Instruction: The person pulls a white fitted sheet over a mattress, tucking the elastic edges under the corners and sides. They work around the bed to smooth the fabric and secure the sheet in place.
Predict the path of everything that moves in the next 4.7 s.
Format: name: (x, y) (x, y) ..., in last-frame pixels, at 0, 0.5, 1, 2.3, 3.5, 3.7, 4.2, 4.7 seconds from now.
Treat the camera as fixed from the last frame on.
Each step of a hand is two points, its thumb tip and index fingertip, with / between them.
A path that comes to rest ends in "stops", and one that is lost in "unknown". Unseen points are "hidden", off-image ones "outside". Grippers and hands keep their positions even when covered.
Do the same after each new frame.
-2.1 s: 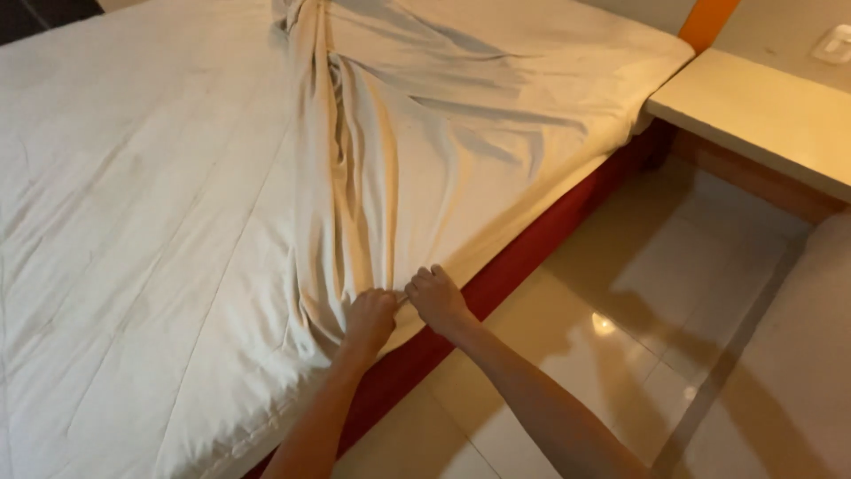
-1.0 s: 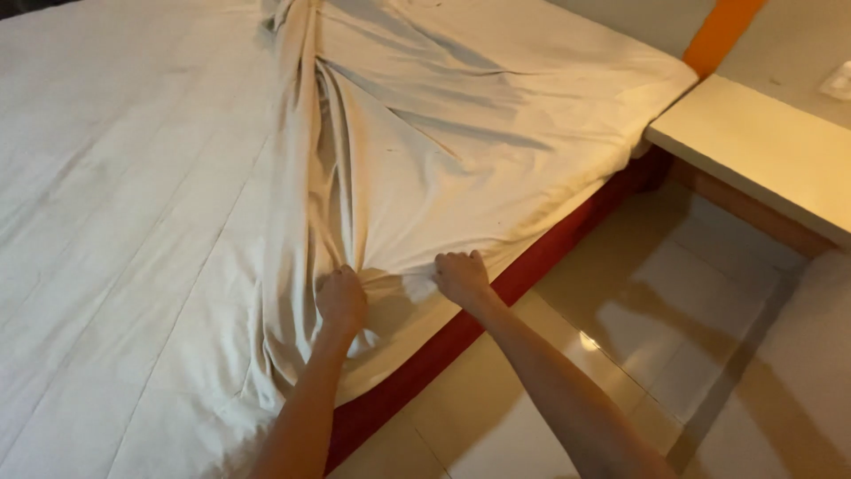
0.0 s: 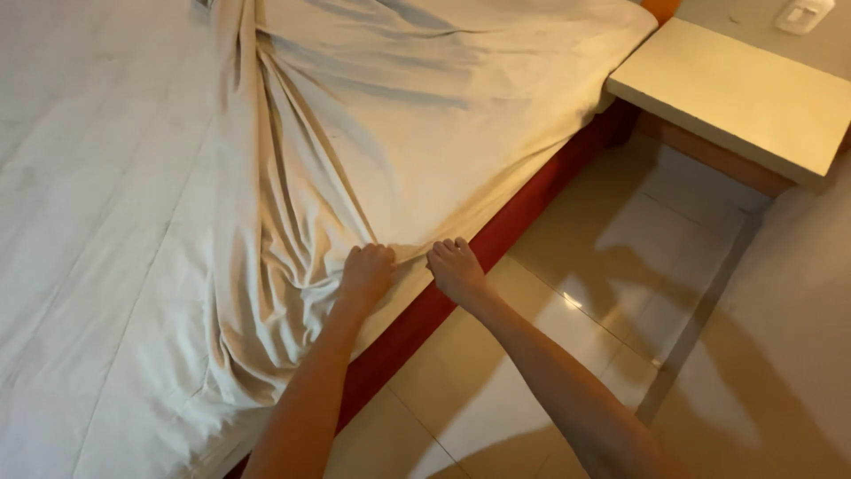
white fitted sheet: (366, 126) (375, 132) (381, 136) (363, 184) (348, 188) (350, 193) (353, 190) (349, 182)
left hand: (392, 265)/(391, 264) (405, 281)/(403, 265) (405, 278)/(407, 277) (424, 323)/(418, 320) (445, 288)/(441, 278) (443, 290)/(437, 282) (445, 299)/(438, 295) (453, 303)/(449, 297)
right hand: (433, 269)/(434, 264) (415, 273)/(415, 253) (428, 285)/(421, 270) (449, 289)/(444, 281) (471, 278)/(467, 260) (470, 279)/(468, 265) (471, 270)/(464, 256) (470, 279)/(467, 274)

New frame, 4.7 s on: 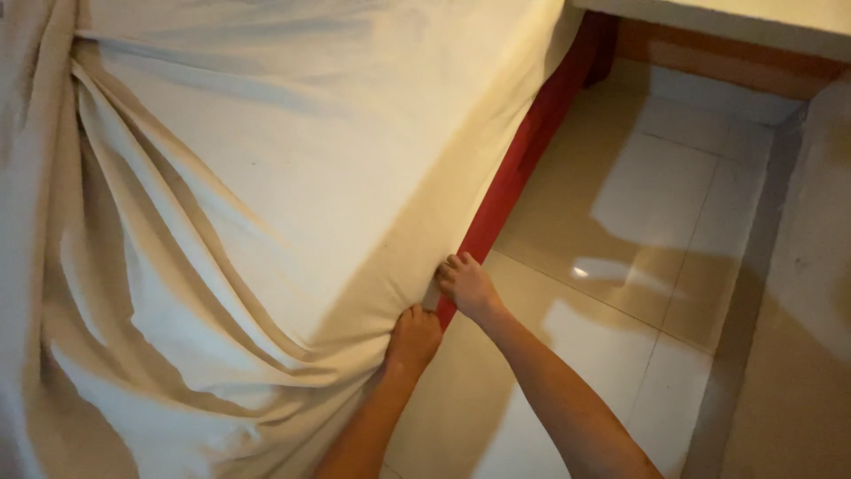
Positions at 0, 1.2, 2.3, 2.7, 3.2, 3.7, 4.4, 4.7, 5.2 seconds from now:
white fitted sheet: (259, 193) (273, 144) (312, 150) (301, 127) (291, 157) (273, 182) (187, 205) (155, 217) (207, 201)
left hand: (431, 323)/(426, 316) (322, 327)/(298, 300) (305, 320)/(308, 315) (311, 329)/(317, 321) (272, 381)/(274, 367) (270, 405)/(272, 390) (253, 431)/(260, 418) (246, 470)/(257, 446) (273, 449)/(280, 423)
right hand: (449, 288)/(444, 281) (370, 321)/(365, 291) (369, 314)/(387, 294) (358, 338)/(349, 317) (309, 379)/(309, 367) (280, 444)/(284, 411) (288, 451)/(285, 428) (288, 453)/(295, 433) (290, 452)/(293, 433)

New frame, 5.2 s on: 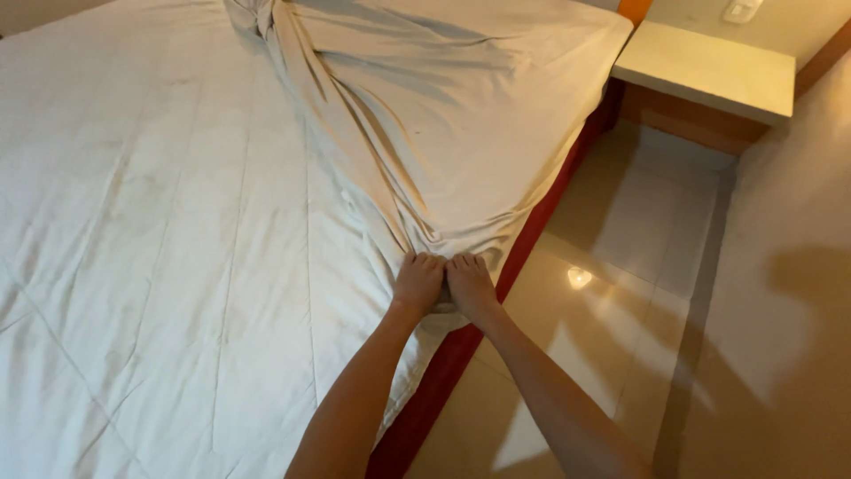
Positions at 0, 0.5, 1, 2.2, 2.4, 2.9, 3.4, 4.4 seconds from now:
white fitted sheet: (445, 106) (446, 108) (438, 99) (446, 118) (446, 106) (437, 107) (453, 108) (421, 120)
left hand: (437, 277)/(441, 263) (447, 288)/(439, 280) (433, 286)/(438, 267) (410, 255)/(418, 241) (391, 247)/(403, 225) (400, 235)/(385, 214) (352, 230)/(357, 227) (357, 294)/(357, 268)
right hand: (451, 276)/(451, 267) (455, 275)/(455, 268) (439, 290)/(444, 272) (446, 271)/(447, 257) (424, 256)/(430, 230) (412, 222)/(411, 213) (422, 243)/(435, 243) (388, 320)/(393, 296)

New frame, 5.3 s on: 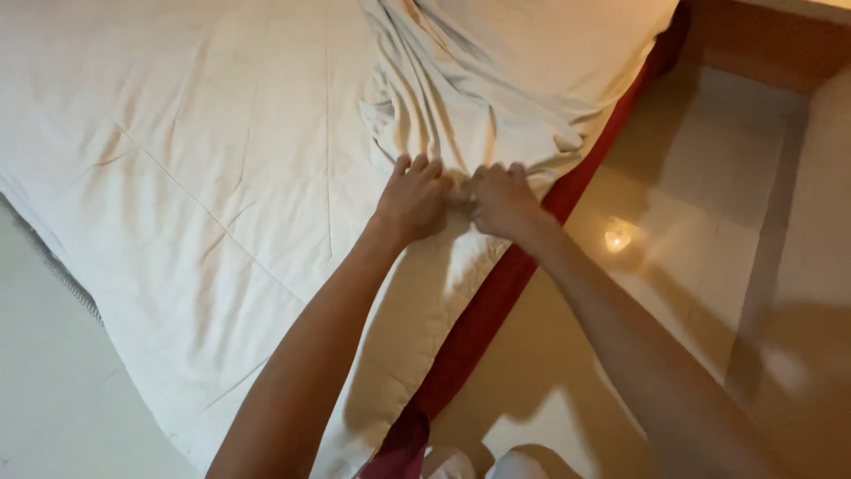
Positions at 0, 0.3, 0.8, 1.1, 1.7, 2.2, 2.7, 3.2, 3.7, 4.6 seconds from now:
white fitted sheet: (505, 73) (525, 57) (544, 41) (542, 48) (521, 49) (468, 52) (456, 39) (433, 49) (453, 33) outside
left hand: (436, 210)/(439, 198) (505, 196)/(498, 181) (536, 221)/(535, 218) (494, 227)/(513, 213) (355, 249)/(359, 226) (344, 209)/(349, 194) (337, 226)/(339, 203) (337, 248)/(337, 224) (335, 256)/(333, 210) (203, 122)/(211, 97)
right hand: (482, 215)/(473, 205) (539, 195)/(532, 183) (572, 237)/(567, 229) (548, 225)/(542, 212) (462, 181)/(462, 178) (414, 240)/(420, 238) (373, 234)/(382, 217) (376, 232)/(379, 216) (382, 233)/(393, 214) (285, 122)/(303, 128)

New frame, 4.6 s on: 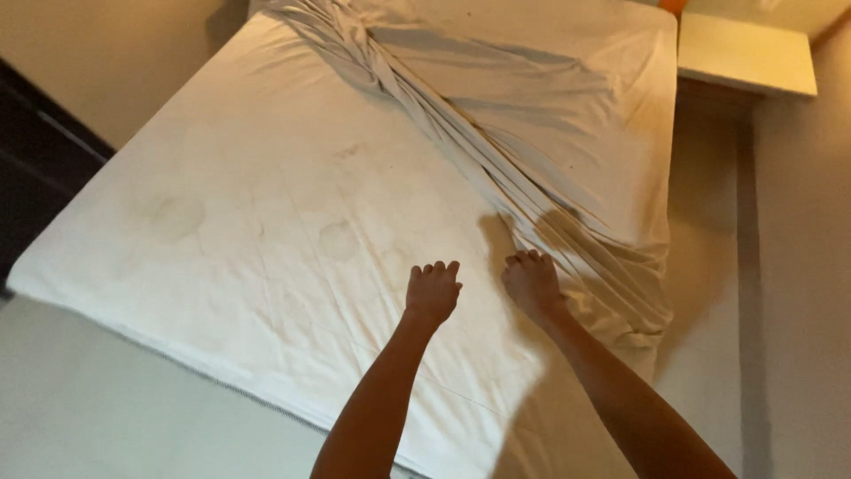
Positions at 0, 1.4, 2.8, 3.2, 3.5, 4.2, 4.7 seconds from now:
white fitted sheet: (539, 133) (581, 183) (557, 175) (554, 178) (556, 181) (542, 184) (535, 179)
left hand: (459, 290)/(453, 271) (489, 213)/(497, 202) (461, 202)/(469, 184) (444, 206)/(446, 179) (458, 187)/(462, 171) (426, 212)/(428, 197) (443, 187)/(448, 172)
right hand: (508, 275)/(514, 273) (508, 234)/(508, 232) (491, 213)/(482, 196) (493, 205)/(501, 187) (468, 195)/(474, 186) (456, 221)/(459, 217) (450, 189)/(456, 181)

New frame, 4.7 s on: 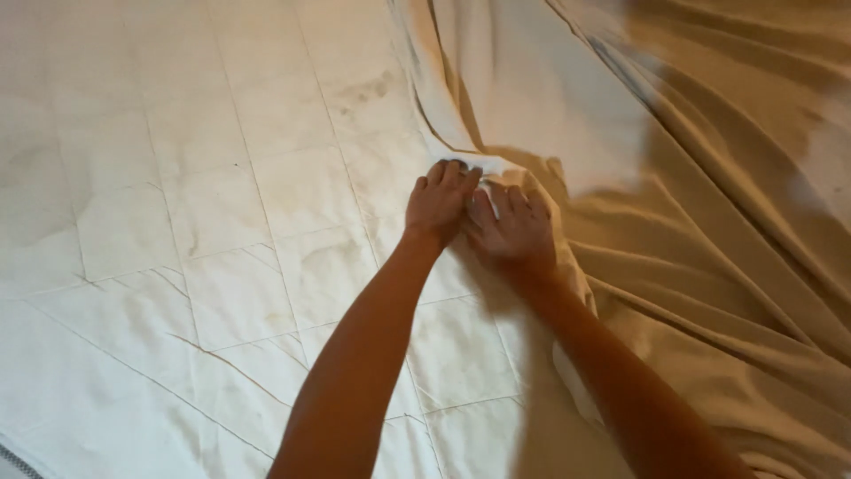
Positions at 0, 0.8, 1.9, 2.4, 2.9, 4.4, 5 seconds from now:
white fitted sheet: (658, 200) (628, 219) (628, 223) (637, 261) (629, 309) (648, 336) (659, 352)
left hand: (465, 199)/(476, 170) (384, 275)/(404, 247) (385, 325)/(392, 313) (501, 386)/(513, 356) (473, 419)/(475, 402) outside/(531, 473) (598, 448)/(607, 404)
right hand: (481, 216)/(492, 198) (438, 306)/(442, 296) (475, 344)/(469, 336) (584, 395)/(593, 374) (573, 444)/(570, 439) outside outside/(773, 451)

